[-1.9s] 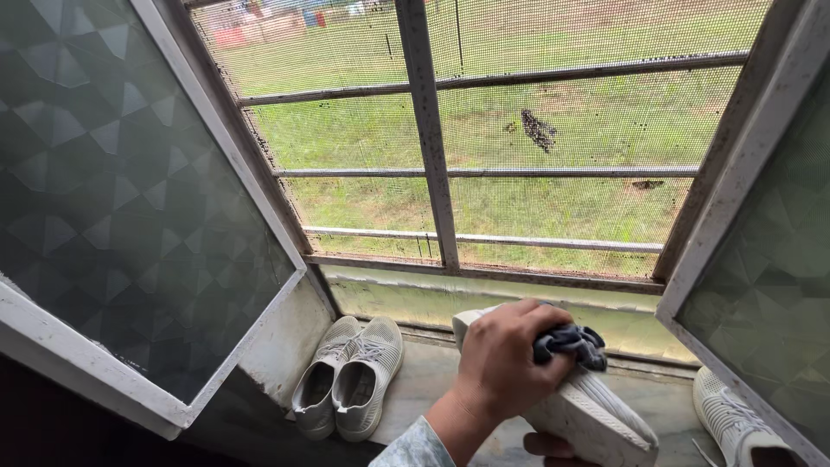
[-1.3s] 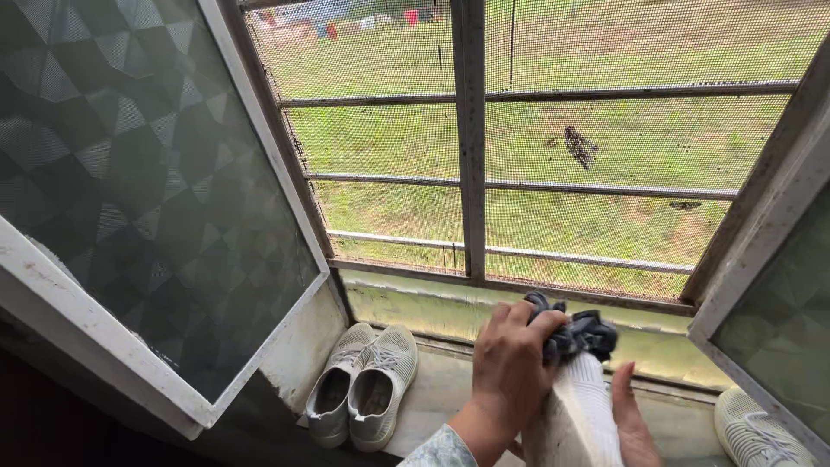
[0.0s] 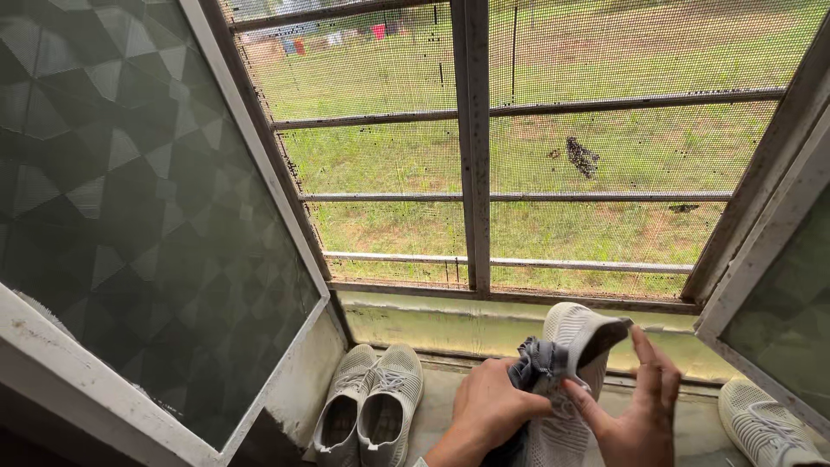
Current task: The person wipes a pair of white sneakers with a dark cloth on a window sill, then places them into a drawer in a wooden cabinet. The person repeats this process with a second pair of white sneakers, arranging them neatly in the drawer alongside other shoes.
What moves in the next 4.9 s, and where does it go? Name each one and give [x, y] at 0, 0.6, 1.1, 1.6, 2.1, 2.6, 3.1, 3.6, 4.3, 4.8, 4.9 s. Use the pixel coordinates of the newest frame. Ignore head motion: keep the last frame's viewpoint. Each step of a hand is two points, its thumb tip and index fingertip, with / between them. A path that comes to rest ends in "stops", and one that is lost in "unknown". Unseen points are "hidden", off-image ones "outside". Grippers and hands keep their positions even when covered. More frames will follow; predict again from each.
white knit sneaker: [573, 376] [534, 416] [540, 420] [548, 398] [530, 391] [537, 369] [545, 342] [564, 369] [544, 366] [571, 392] [570, 397]
dark grey cloth: [534, 366] [523, 383] [502, 354] [519, 346] [502, 323] [556, 353] [566, 378] [546, 346] [565, 410] [562, 363] [561, 360]
left hand: [543, 408]/[526, 387] [508, 417]/[509, 384] [504, 343]/[486, 360] [527, 349]/[524, 320] [509, 332]/[495, 293] [557, 371]/[552, 339] [560, 412]/[550, 346] [553, 380]/[535, 333] [581, 435]/[586, 406] [568, 381]/[568, 340] [563, 389]/[567, 344]
right hand: [570, 390]/[624, 340] [527, 443]/[547, 399] [559, 406]/[557, 407] [570, 408]/[559, 387] [568, 392]/[552, 374] [585, 358]/[545, 361] [603, 354]/[569, 354] [598, 357]/[555, 355] [616, 357]/[546, 373] [513, 412]/[505, 381] [512, 411]/[505, 380]

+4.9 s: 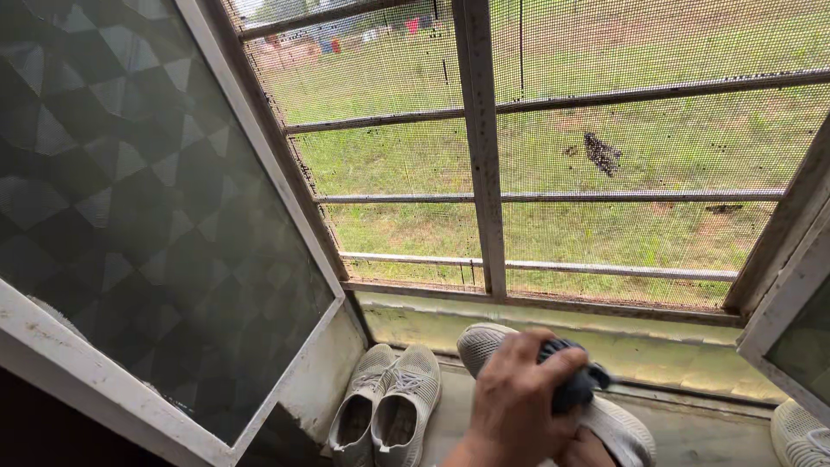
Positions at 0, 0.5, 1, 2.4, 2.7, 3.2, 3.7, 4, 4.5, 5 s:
white knit sneaker: [590, 409] [575, 414] [537, 379] [543, 366] [569, 313] [579, 349] [558, 358] [560, 366] [570, 366] [543, 351]
dark grey cloth: [575, 372] [573, 387] [494, 289] [489, 266] [578, 367] [514, 335] [478, 271] [507, 302] [530, 282] [494, 269]
left hand: [576, 404]/[582, 356] [575, 402]/[580, 364] [489, 299]/[467, 260] [495, 304]/[487, 269] [581, 421]/[586, 385] [526, 333]/[518, 289] [432, 247]/[455, 234] [492, 297]/[492, 266] [536, 340]/[525, 295] [500, 302]/[501, 260]
right hand: [525, 419]/[521, 385] [509, 414]/[512, 379] [550, 393]/[535, 374] [598, 358]/[551, 353] [629, 318]/[570, 310] [608, 336]/[568, 326] [609, 341]/[571, 329] [602, 344]/[561, 332] [611, 320]/[550, 317] [599, 333]/[541, 329]

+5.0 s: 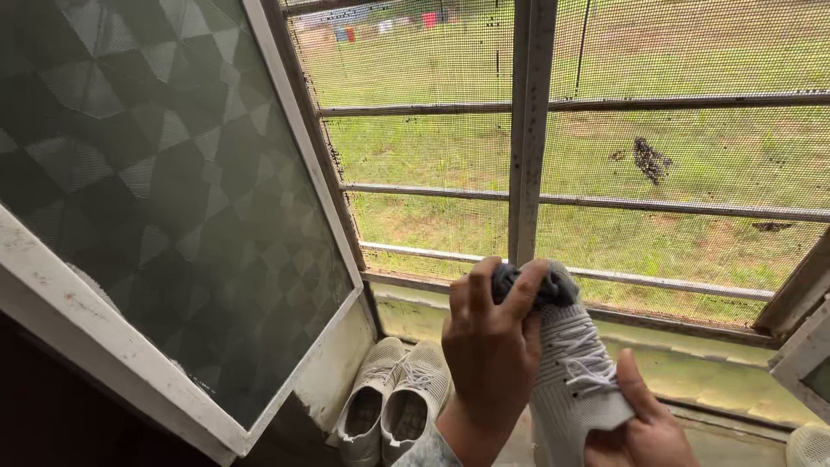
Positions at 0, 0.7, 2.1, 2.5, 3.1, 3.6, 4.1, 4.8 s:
white knit sneaker: [571, 370] [574, 362] [544, 412] [572, 436] [547, 387] [574, 345] [589, 358] [614, 378]
dark grey cloth: [532, 284] [539, 318] [497, 348] [540, 372] [517, 315] [523, 355] [497, 323] [515, 312]
left hand: [536, 318]/[541, 275] [541, 339]/[535, 300] [498, 298]/[485, 271] [521, 320]/[525, 307] [529, 354]/[532, 308] [516, 387]/[509, 320] [505, 327]/[478, 279] [512, 353]/[513, 312]
right hand: [630, 354]/[569, 346] [612, 361]/[583, 391] [554, 380]/[524, 383] [586, 399]/[569, 384] [589, 359]/[545, 366] [628, 338]/[585, 333] [580, 399]/[577, 357] [564, 414]/[563, 367]

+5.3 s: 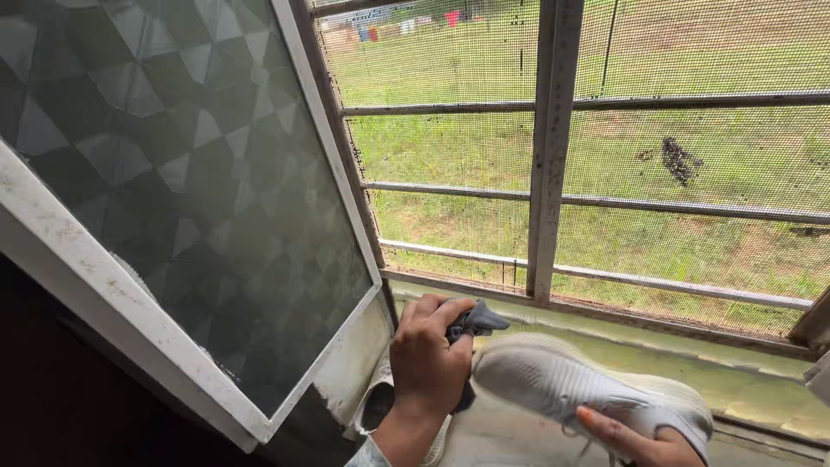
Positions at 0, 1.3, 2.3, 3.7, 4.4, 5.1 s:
white knit sneaker: [590, 393] [584, 358] [555, 375] [594, 366] [589, 380] [584, 385]
dark grey cloth: [472, 327] [571, 357] [512, 338] [592, 412] [596, 425] [575, 336]
left hand: [462, 332]/[470, 299] [565, 377]/[559, 334] [539, 336]/[528, 304] [571, 428]/[576, 405] [577, 447]/[587, 421] [577, 361]/[577, 326]
right hand: [580, 411]/[580, 399] [592, 413]/[578, 401] [562, 424]/[561, 417] [611, 374]/[589, 370] [601, 427]/[595, 399] [586, 448]/[580, 409]

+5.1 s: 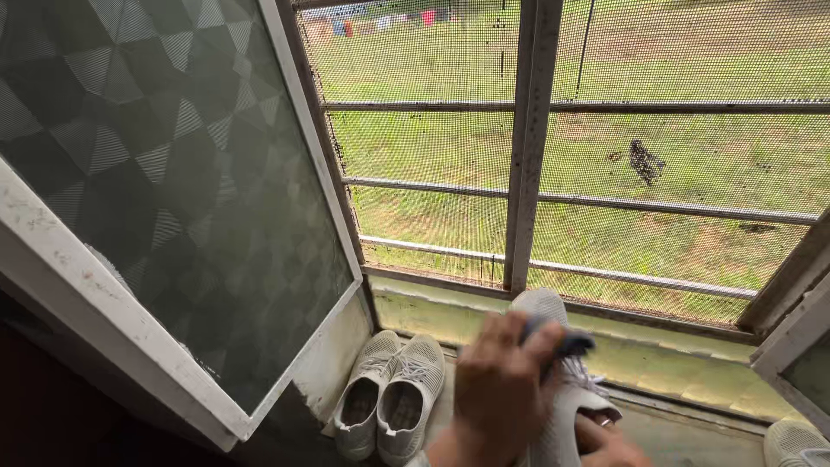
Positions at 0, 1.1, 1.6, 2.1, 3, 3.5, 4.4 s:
white knit sneaker: [564, 389] [569, 395] [588, 357] [590, 364] [564, 371] [557, 374] [562, 378]
dark grey cloth: [555, 344] [568, 357] [575, 407] [577, 422] [534, 344] [505, 350] [505, 318]
left hand: [559, 368]/[557, 333] [556, 388]/[549, 344] [562, 431]/[545, 388] [573, 444]/[574, 406] [565, 373]/[503, 295] [525, 350]/[504, 309] [539, 333]/[496, 280]
right hand: [568, 451]/[561, 413] [588, 449]/[570, 417] [589, 451]/[571, 423] outside/[576, 440] [564, 423]/[556, 401] [594, 406]/[582, 387] [614, 402]/[591, 382]

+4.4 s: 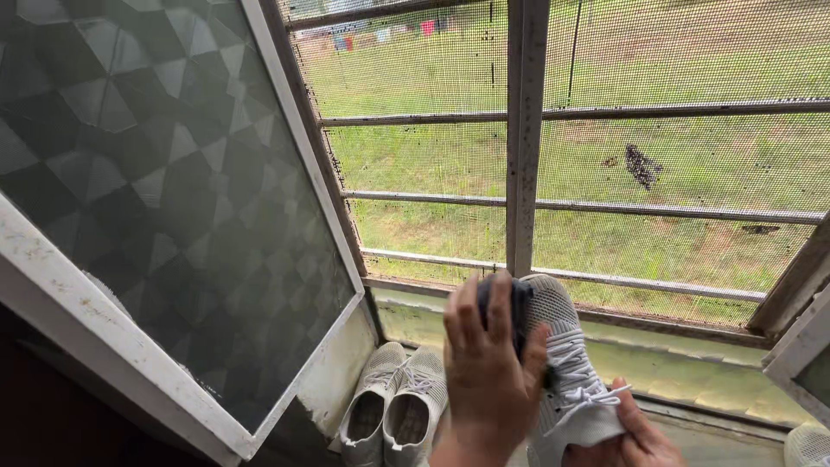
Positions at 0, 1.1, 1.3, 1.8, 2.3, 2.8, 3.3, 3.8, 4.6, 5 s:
white knit sneaker: [568, 376] [556, 384] [559, 399] [565, 409] [606, 391] [592, 361] [581, 359] [560, 386] [547, 356] [530, 379]
dark grey cloth: [508, 315] [533, 346] [548, 352] [528, 329] outside [618, 416] [559, 362] [544, 343] [577, 363] [579, 373]
left hand: [543, 330]/[499, 277] [535, 379]/[521, 328] [566, 383]/[552, 327] [534, 350]/[531, 315] [586, 462]/[601, 446] [619, 433]/[611, 393] [583, 413]/[566, 375] [558, 373]/[542, 326] [592, 386]/[594, 367] [582, 386]/[584, 378]
right hand: [621, 400]/[597, 380] [613, 410]/[587, 388] [582, 400]/[552, 382] [620, 396]/[557, 387] [695, 372]/[594, 379] [640, 372]/[595, 377] [635, 380]/[582, 385] [620, 375]/[565, 379] [614, 364]/[567, 369] [580, 363]/[540, 370]

